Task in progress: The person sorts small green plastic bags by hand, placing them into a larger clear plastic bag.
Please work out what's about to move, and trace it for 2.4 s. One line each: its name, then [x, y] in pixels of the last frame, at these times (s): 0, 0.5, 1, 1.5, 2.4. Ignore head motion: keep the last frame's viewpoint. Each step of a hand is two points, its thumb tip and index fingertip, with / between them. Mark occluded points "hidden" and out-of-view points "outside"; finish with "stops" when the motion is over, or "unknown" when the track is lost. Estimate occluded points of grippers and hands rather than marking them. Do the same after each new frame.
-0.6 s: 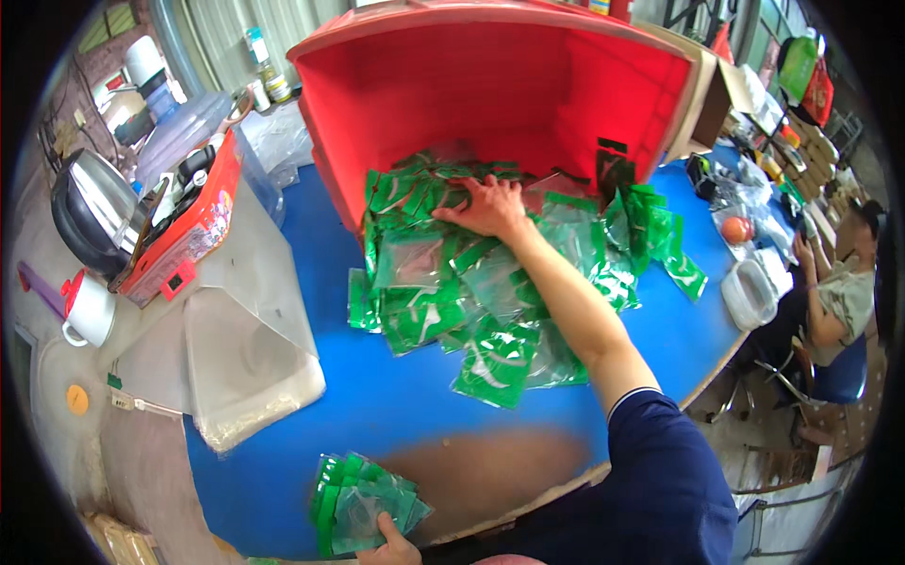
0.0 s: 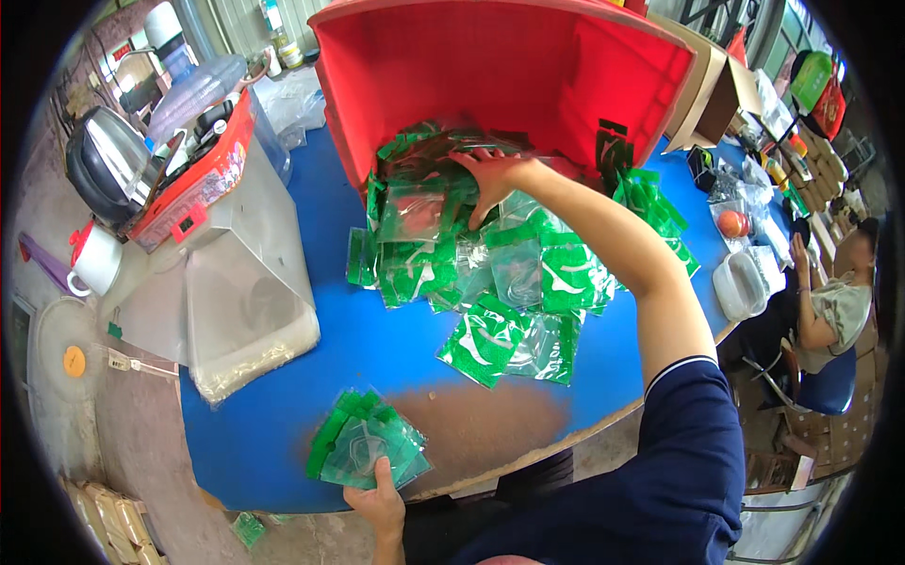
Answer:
fanned stack of small green plastic bags: [366, 444] [366, 449] [369, 481] [386, 482] [373, 434]
left hand: [383, 459]/[371, 451] [385, 467]/[371, 459] [394, 490]/[384, 483] [410, 501]/[399, 492] [388, 453]/[381, 442]
right hand: [479, 228]/[456, 152] [462, 188]/[441, 146] [464, 119]/[440, 94] [457, 121]/[436, 101] [503, 131]/[508, 95]

